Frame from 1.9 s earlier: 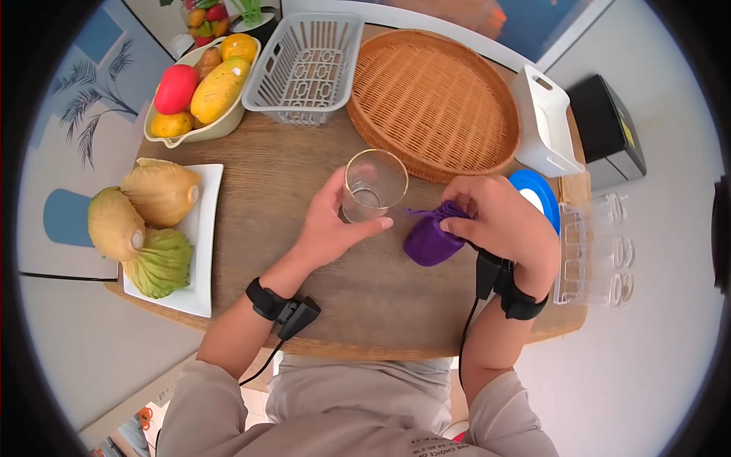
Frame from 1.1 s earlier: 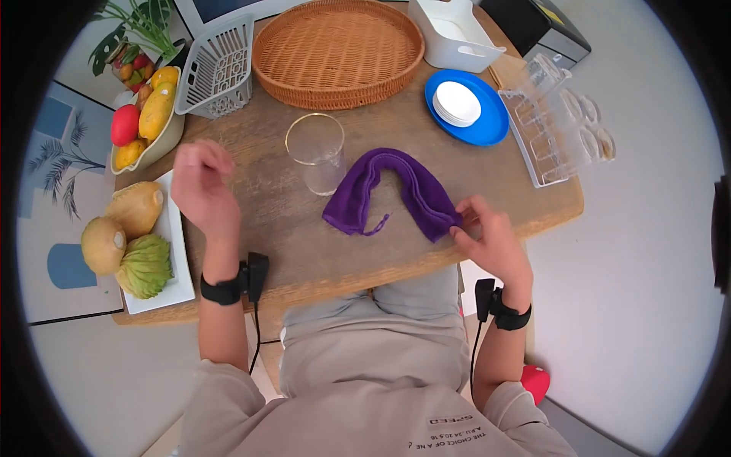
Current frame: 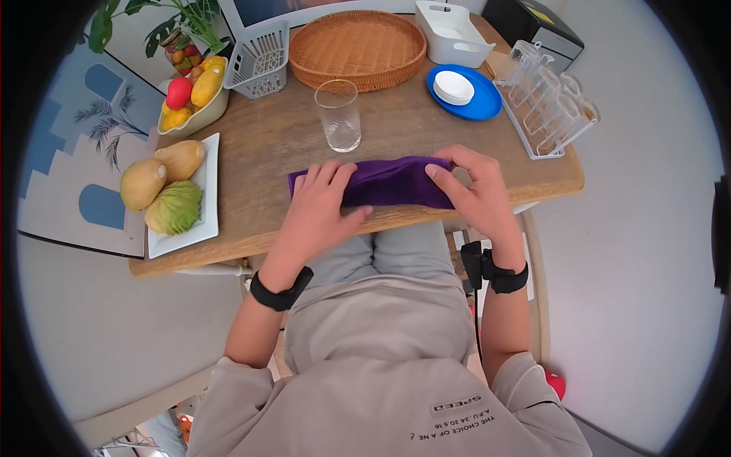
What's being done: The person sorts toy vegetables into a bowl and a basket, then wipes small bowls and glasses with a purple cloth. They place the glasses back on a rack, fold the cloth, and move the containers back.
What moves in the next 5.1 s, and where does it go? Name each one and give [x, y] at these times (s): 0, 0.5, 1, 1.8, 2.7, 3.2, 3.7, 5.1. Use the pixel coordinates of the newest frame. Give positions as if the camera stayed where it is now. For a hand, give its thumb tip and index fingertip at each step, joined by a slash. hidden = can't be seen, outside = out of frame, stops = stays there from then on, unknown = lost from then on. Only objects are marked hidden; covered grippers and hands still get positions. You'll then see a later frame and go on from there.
purple cloth: [383, 183] [359, 194] [342, 119] [339, 124] [331, 122] stops
left hand: [357, 204]/[349, 181] [259, 214]/[267, 198] [268, 115]/[269, 100] [312, 93]/[303, 100] [294, 104]/[306, 97] [293, 96]/[320, 91] [303, 88]/[317, 80] [306, 69]/[314, 71]
right hand: [433, 171]/[435, 164] [454, 162]/[452, 156] [413, 77]/[412, 70] [365, 71]/[348, 78] [353, 77]/[332, 86] [336, 78]/[321, 87] [331, 87]/[324, 87] [330, 91]/[318, 89]

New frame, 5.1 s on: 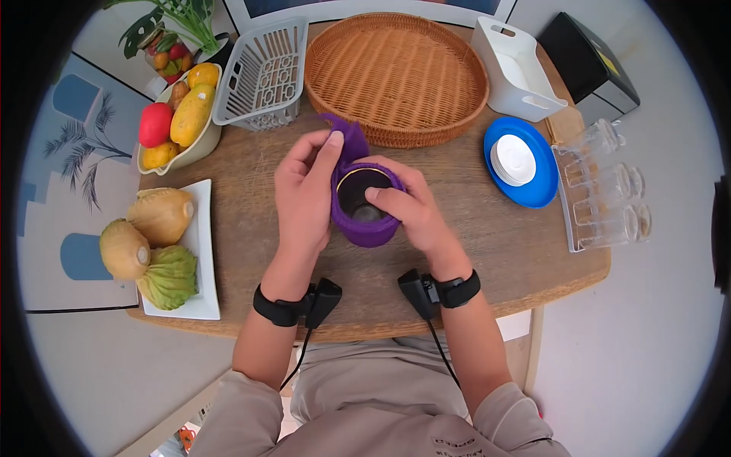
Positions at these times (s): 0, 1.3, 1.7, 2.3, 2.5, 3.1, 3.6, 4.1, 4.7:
purple cloth: [365, 232] [372, 238] [371, 240] [369, 234] [366, 234] [367, 171] [368, 239] [367, 240] [374, 238]
left hand: [332, 138]/[344, 135] [308, 193]/[362, 174] [310, 192]/[354, 168] [314, 197]/[360, 168] [314, 197]/[361, 169] [318, 193]/[361, 174] [328, 195]/[354, 173] [314, 179]/[351, 161] [315, 179]/[369, 165]
right hand: [369, 191]/[350, 173] [421, 184]/[378, 177] [426, 186]/[385, 155] [410, 194]/[382, 166] [411, 204]/[381, 163] [416, 189]/[385, 170] [413, 190]/[387, 175] [416, 177]/[384, 168] [425, 179]/[381, 168]

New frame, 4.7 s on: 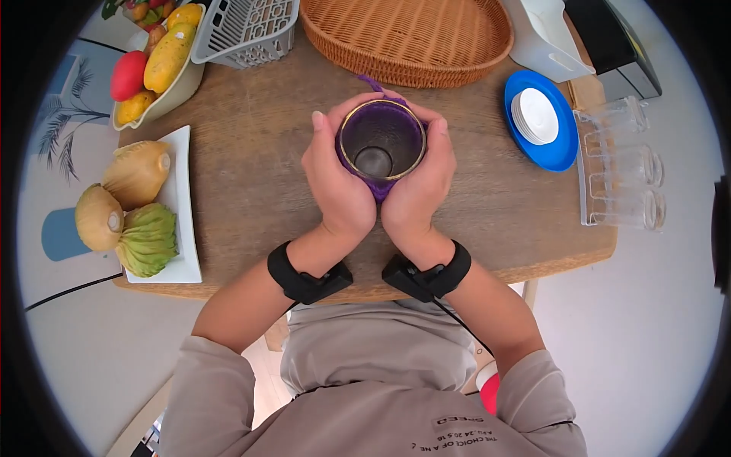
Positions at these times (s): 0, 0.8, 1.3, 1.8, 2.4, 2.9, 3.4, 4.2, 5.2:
gold-rimmed clear drinking glass: [379, 145] [381, 160] [379, 151] [371, 136] [364, 132] [316, 149] [269, 222] [361, 116] [354, 121]
purple cloth: [379, 187] [373, 117] [380, 185] [382, 156] [379, 194] [370, 181] [361, 166] [401, 171] [406, 159]
left hand: [307, 113]/[377, 99] [323, 122]/[375, 107] [316, 126]/[366, 107] [416, 166]/[372, 102] [414, 167]/[379, 107] [326, 149]/[317, 65] [259, 275]/[229, 140] [402, 123]/[372, 75] [405, 143]/[377, 73]
right hand: [449, 120]/[391, 103] [398, 133]/[387, 117] [417, 124]/[394, 125] [421, 122]/[390, 124] [411, 127]/[402, 136] [395, 129]/[389, 139] [390, 129]/[382, 140] [429, 118]/[408, 111] [407, 121]/[396, 106]

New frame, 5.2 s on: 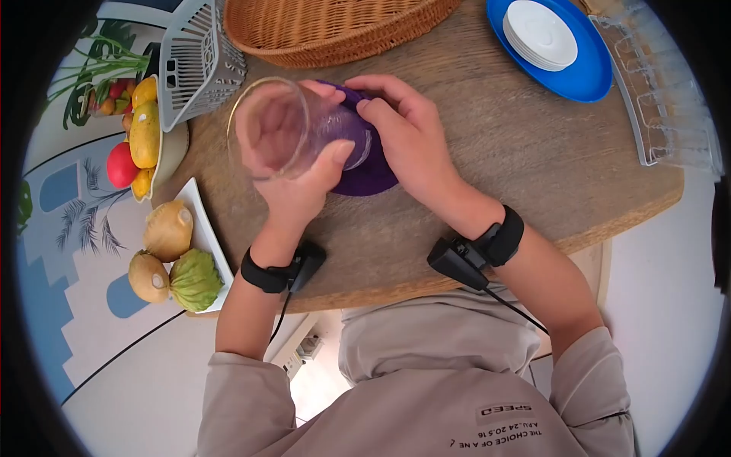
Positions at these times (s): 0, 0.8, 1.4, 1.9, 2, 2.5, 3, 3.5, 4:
gold-rimmed clear drinking glass: [300, 133] [293, 143] [338, 132] [317, 139] [310, 148] hidden hidden hidden hidden
purple cloth: [365, 154] [360, 166] [393, 230] [311, 253] stops
left hand: [347, 142]/[280, 82] [328, 185]/[282, 113] [282, 100]/[340, 104] [249, 113]/[338, 97] [249, 119]/[331, 102] [282, 110]/[346, 116] [294, 110]/[346, 119] [298, 113]/[345, 119] [326, 127]/[346, 119]
right hand: [363, 105]/[348, 91] [370, 115]/[348, 96] [430, 193]/[425, 145] [354, 210]/[316, 142] [364, 202]/[342, 115] unknown

